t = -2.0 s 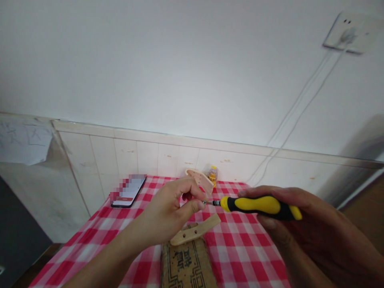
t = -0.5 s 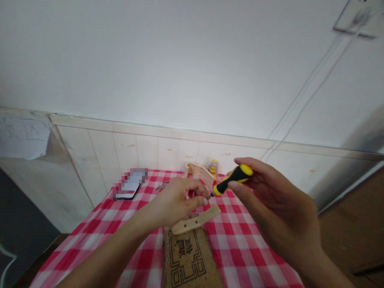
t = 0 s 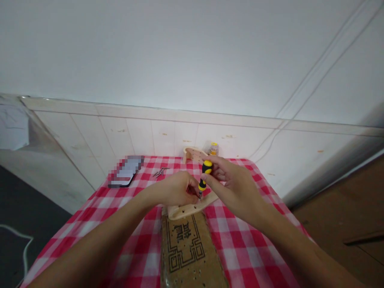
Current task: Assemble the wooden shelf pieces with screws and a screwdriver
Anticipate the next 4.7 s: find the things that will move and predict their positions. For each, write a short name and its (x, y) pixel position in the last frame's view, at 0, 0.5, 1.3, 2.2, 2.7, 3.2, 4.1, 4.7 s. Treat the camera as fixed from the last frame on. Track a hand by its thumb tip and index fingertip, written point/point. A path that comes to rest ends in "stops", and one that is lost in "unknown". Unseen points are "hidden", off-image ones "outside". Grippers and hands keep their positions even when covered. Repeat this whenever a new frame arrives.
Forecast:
yellow and black screwdriver: (205, 176) (202, 180) (202, 182) (201, 185) (204, 185) (201, 186) (201, 187) (204, 186)
small metal screw: (198, 197) (195, 205) (196, 205) (195, 205) hidden hidden hidden (195, 207)
left hand: (194, 202)/(195, 206) (192, 203)/(192, 206) (193, 205)/(192, 204) (191, 196)/(196, 200) (195, 210)/(198, 205) (198, 209)/(199, 204) stops
right hand: (206, 174)/(197, 157) (202, 178)/(195, 167) (203, 181)/(195, 171) (200, 185)/(193, 172) (201, 185)/(199, 169) (200, 189)/(197, 171) (201, 188)/(197, 169) (202, 186)/(204, 171)

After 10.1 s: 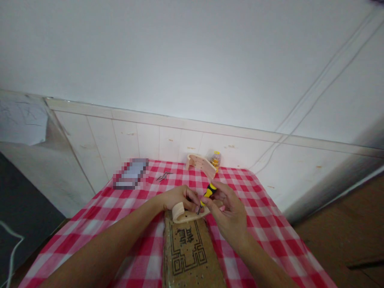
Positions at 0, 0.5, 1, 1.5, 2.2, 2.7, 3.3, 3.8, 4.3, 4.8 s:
left hand: (200, 213)/(200, 212) (201, 213)/(201, 212) (200, 214)/(199, 213) (201, 214)/(201, 212) (200, 213)/(200, 212) (200, 212)/(200, 211) (200, 214)/(198, 212) (214, 254)/(213, 246) unknown

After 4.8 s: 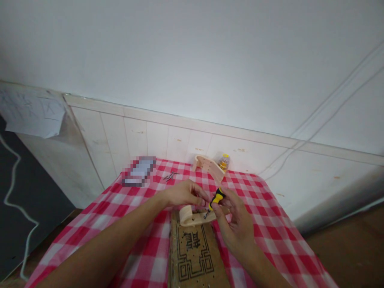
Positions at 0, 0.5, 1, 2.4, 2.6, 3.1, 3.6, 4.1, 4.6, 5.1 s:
left hand: (207, 206)/(207, 205) (207, 222)/(207, 218) (207, 221)/(207, 217) (209, 218)/(208, 216) stops
right hand: (216, 203)/(220, 187) (213, 200)/(218, 185) (217, 203)/(220, 186) (218, 204)/(220, 187) (237, 192)/(237, 190) unknown

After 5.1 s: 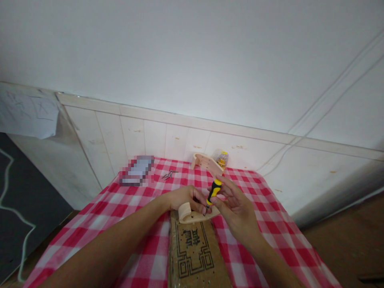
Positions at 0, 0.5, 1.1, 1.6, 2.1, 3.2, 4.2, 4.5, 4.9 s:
right hand: (212, 197)/(216, 176) (213, 197)/(214, 179) (214, 198)/(217, 180) (214, 199)/(215, 182) (218, 199)/(219, 182) (215, 200)/(216, 185) (213, 200)/(216, 186) (213, 200)/(214, 183) (215, 199)/(217, 181)

